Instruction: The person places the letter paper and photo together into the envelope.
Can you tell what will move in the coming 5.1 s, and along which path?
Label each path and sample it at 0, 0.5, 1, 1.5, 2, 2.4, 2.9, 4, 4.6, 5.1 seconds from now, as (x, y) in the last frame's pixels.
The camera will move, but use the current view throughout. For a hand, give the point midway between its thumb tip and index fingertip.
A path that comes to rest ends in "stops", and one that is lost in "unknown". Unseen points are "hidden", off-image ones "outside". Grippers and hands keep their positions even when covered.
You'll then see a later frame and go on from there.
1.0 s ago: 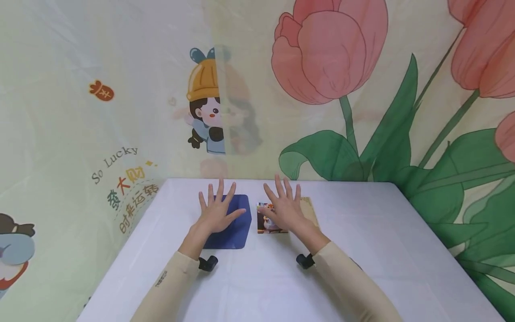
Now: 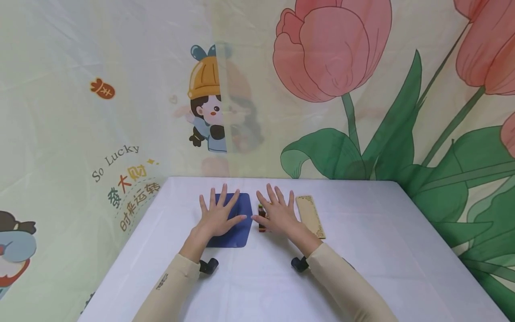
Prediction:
left hand: (240, 204) (239, 222) (237, 231) (237, 233) (235, 236) stops

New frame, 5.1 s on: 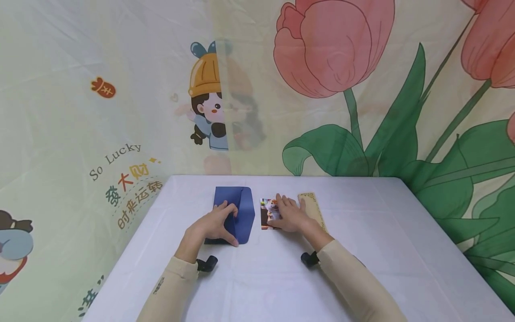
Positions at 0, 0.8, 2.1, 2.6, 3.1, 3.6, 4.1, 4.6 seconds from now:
colorful photo: (274, 214) (274, 214) (268, 212) (266, 209) (262, 210) (262, 208) (259, 205) (257, 204)
right hand: (272, 208) (275, 208) (271, 204) (271, 203) (267, 207) (266, 203) (265, 199) (262, 199)

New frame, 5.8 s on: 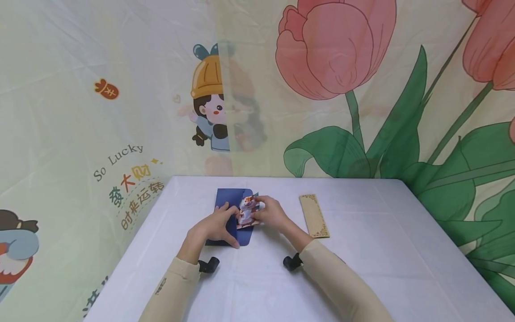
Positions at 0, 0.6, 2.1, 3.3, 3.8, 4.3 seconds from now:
colorful photo: (249, 211) (246, 214) (244, 217) stops
right hand: (251, 207) (249, 211) (238, 214) (235, 217) (235, 218) (237, 211)

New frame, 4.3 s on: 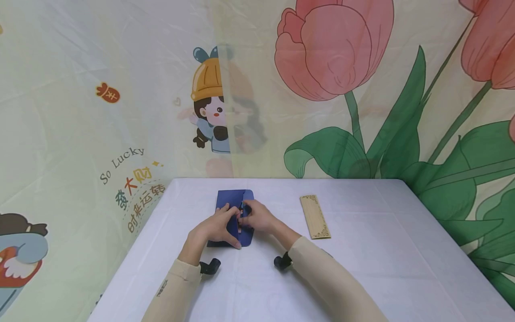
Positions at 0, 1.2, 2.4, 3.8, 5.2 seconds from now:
right hand: (238, 212) (253, 201) unknown

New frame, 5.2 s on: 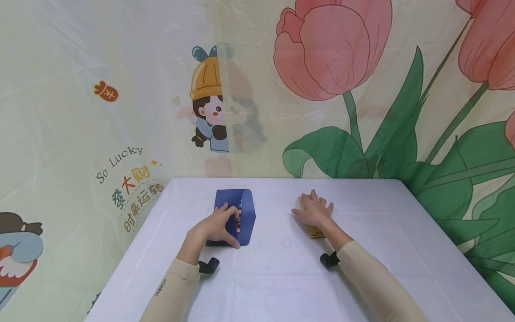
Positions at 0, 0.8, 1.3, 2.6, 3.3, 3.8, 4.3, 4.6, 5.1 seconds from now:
folded beige letter paper: (313, 216) (313, 216) (312, 216) (304, 209) (292, 202) (283, 203) (274, 203) (270, 204) (262, 205)
right hand: (297, 202) (302, 204) (307, 203) (303, 196) (295, 195) (287, 194) (277, 196) (272, 196) (266, 198)

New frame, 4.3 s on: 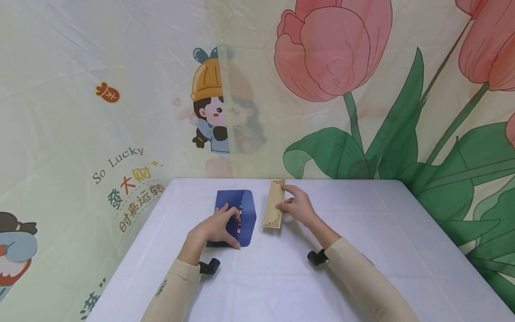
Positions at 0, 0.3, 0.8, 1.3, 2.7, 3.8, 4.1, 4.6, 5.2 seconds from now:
folded beige letter paper: (274, 204) (270, 205) (263, 205) (259, 207) (248, 215) (246, 218) stops
right hand: (277, 197) (273, 197) (266, 199) (262, 200) (250, 207) (247, 216) (246, 217) (244, 218) (241, 220)

